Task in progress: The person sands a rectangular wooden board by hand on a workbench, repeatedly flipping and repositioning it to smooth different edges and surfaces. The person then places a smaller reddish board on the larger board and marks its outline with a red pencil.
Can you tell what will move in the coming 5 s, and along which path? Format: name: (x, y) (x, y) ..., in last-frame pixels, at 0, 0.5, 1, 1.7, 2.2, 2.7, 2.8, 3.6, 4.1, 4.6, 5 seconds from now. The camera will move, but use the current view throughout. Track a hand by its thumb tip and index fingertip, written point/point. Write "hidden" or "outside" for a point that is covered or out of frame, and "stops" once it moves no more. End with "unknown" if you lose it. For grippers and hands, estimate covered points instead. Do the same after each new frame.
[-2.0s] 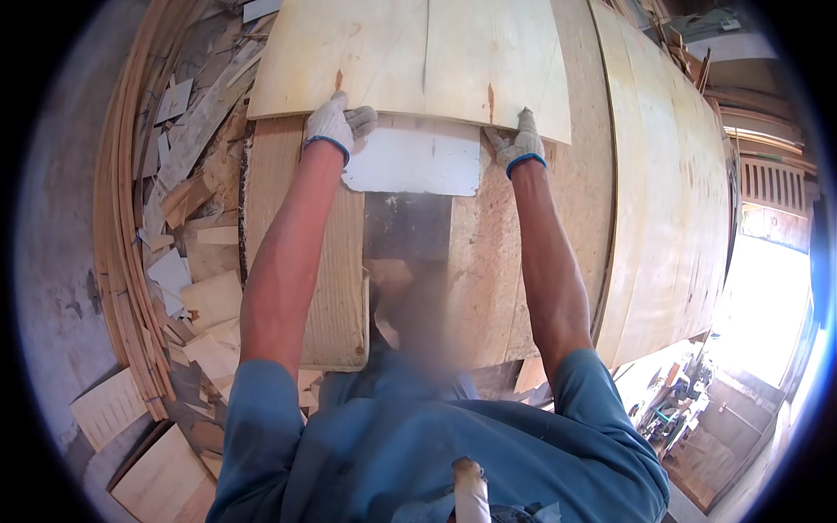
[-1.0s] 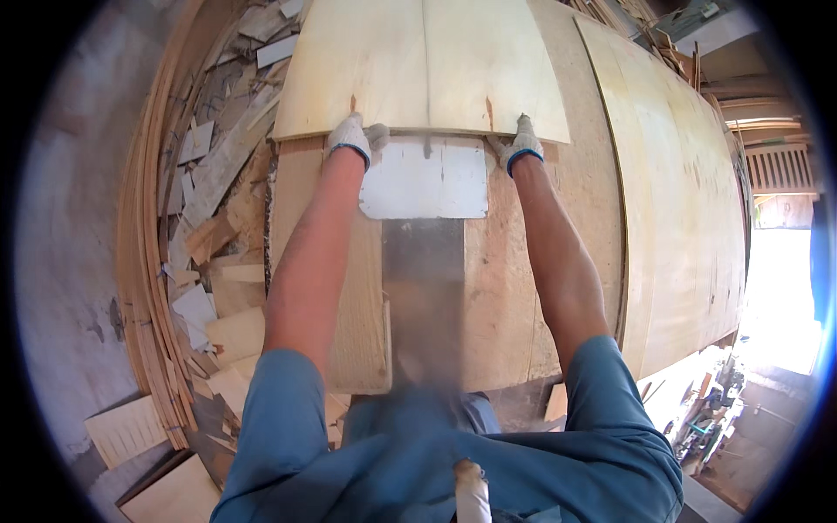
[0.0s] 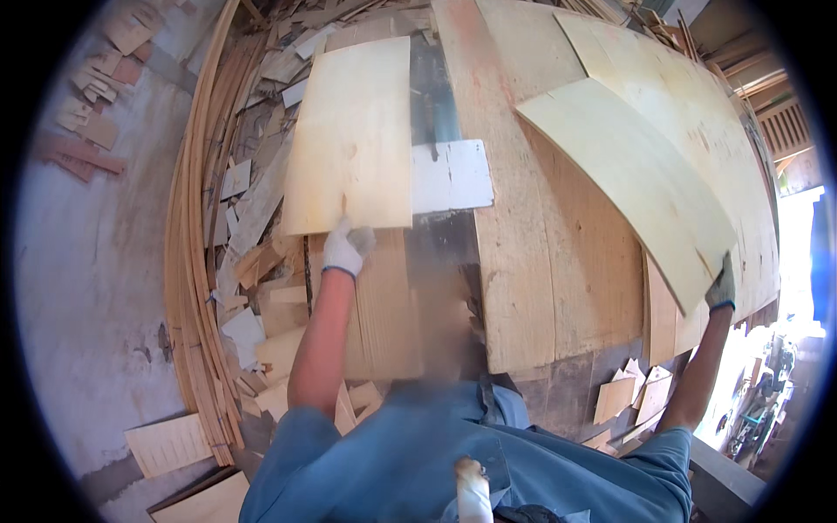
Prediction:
pale plywood board with a cut corner: (351, 131) (367, 207) (375, 214) (376, 222) (375, 205) (377, 202) (377, 200) (384, 193) (384, 190) (384, 197) (387, 190)
pale rectangular plywood board: (638, 177) (627, 223) stops
left hand: (342, 216)/(352, 218) (313, 326)/(319, 333) (299, 304)/(302, 301) (312, 297)/(321, 291) (318, 280)/(331, 278) (326, 279)/(337, 278) (326, 278)/(339, 279) (334, 265)/(348, 269) (339, 279)/(348, 278) (349, 291)/(356, 297) (347, 277)/(353, 276)
right hand: (728, 250)/(715, 246) (548, 327)/(540, 331) (432, 326)/(437, 326) (432, 330)/(422, 333) (418, 302)/(419, 314) (430, 286)/(425, 300) (430, 285)/(426, 299) (433, 271)/(433, 278) (412, 303)/(409, 311) (414, 300)/(408, 312) (414, 286)/(409, 300)

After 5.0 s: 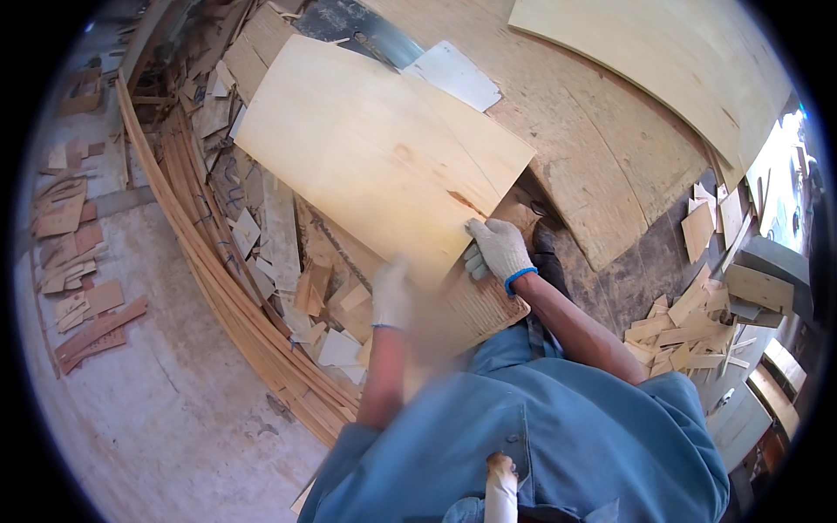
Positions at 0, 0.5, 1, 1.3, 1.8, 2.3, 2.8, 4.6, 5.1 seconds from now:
pale plywood board with a cut corner: (382, 149) (377, 143) (372, 134) (367, 128) (357, 121) (345, 110) (336, 104) (298, 75) (340, 174)
left hand: (401, 258)/(406, 252) (398, 248)/(408, 244) (388, 236)/(403, 237) (385, 226)/(402, 229) (370, 207)/(385, 206) (357, 188)/(371, 185) (351, 178)/(362, 174) (313, 130)/(320, 124) (381, 263)/(388, 256)
right hand: (472, 225)/(474, 241) (456, 238)/(461, 246) (447, 221)/(452, 229) (440, 211)/(446, 220) (432, 206)/(430, 202) (412, 168)/(421, 190) (408, 155)/(414, 182) (444, 134)/(449, 149) (424, 41)/(436, 37)

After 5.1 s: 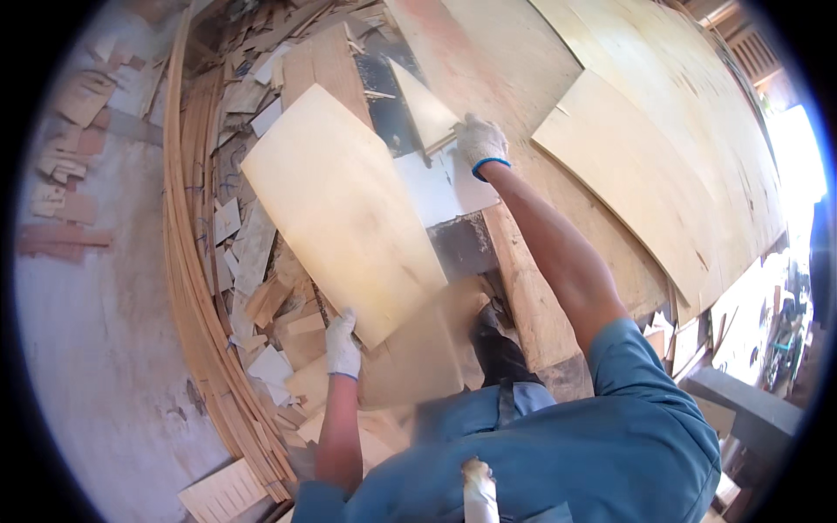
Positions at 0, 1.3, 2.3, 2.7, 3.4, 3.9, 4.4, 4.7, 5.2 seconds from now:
pale plywood board with a cut corner: (340, 216) (355, 283) (371, 388) (436, 414) (513, 339) (514, 326) (497, 348) (487, 340) (481, 334)
left hand: (347, 307)/(354, 303) (351, 377)/(360, 373) (289, 404)/(290, 403) (329, 347)/(324, 347) (502, 424)/(501, 422) (465, 391)/(464, 379) (417, 371)/(428, 362) (404, 361)/(416, 356) (398, 354)/(409, 345)
right hand: (456, 127)/(467, 127) (480, 330)/(475, 333) (364, 350)/(351, 324) (560, 320)/(564, 312) (623, 331)/(624, 335) (607, 338)/(600, 345) (579, 370)/(573, 363) (572, 368)/(568, 370) (569, 366)/(564, 369)

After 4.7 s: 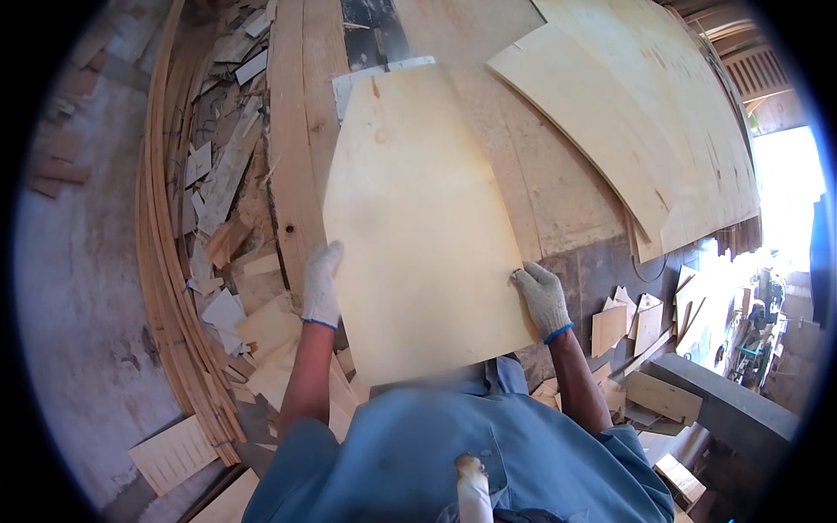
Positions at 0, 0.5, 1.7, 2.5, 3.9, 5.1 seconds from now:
pale plywood board with a cut corner: (424, 229) (418, 221) (417, 223) (651, 274) hidden hidden
pale rectangular plywood board: (595, 118) (595, 118) (595, 118) (595, 118) (604, 134) (468, 258)
left hand: (337, 243)/(351, 244) (332, 236)/(346, 234) (314, 234)/(334, 232) (627, 292)/(620, 289) (609, 212)/(605, 208) (432, 359)/(434, 356)
right hand: (518, 275)/(514, 281) (514, 269)/(509, 276) (518, 272)/(514, 275) (644, 354)/(640, 349) (673, 175)/(680, 175) (559, 311)/(552, 318)

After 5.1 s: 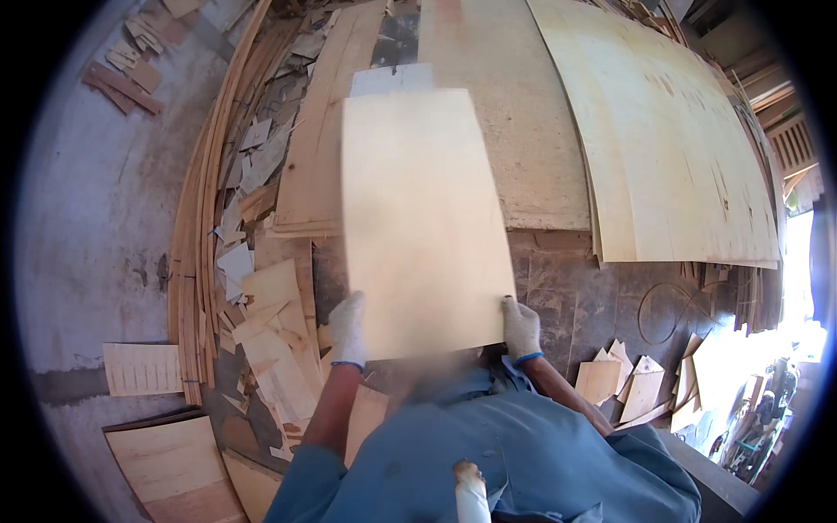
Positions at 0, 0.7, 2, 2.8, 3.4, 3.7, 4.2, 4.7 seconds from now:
pale rectangular plywood board: (424, 222) (356, 201) (341, 174) (337, 162) (343, 168) (343, 162) (347, 151) (347, 142)
left hand: (359, 293)/(367, 298) (292, 260)/(308, 263) (272, 220)/(283, 226) (276, 200)/(288, 206) (276, 226)/(285, 230) (279, 220)/(290, 226) (281, 198)/(294, 208) (285, 181)/(294, 188)
right hand: (506, 299)/(501, 310) (412, 277)/(417, 286) (370, 246)/(374, 257) (376, 225)/(377, 235) (383, 247)/(383, 262) (388, 236)/(390, 252) (386, 212)/(388, 228) (385, 195)/(387, 209)

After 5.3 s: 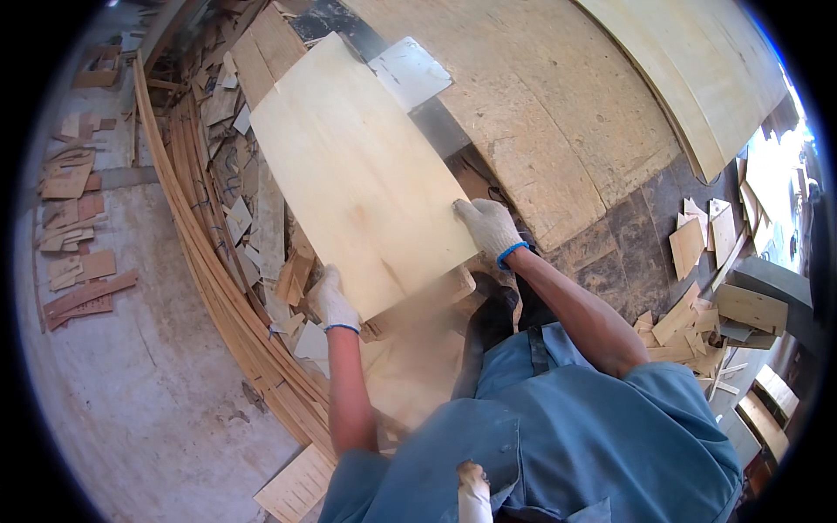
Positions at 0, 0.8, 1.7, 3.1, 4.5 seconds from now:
pale rectangular plywood board: (358, 173) (344, 151) (337, 136) (518, 190) (499, 201)
left hand: (329, 265)/(339, 261) (310, 232)/(326, 229) (298, 208)/(314, 205) (507, 313)/(513, 311) (485, 299)/(492, 292)
right hand: (458, 207)/(464, 221) (435, 170)/(440, 187) (428, 158)/(434, 179) (642, 240)/(646, 240) (617, 222)/(614, 228)

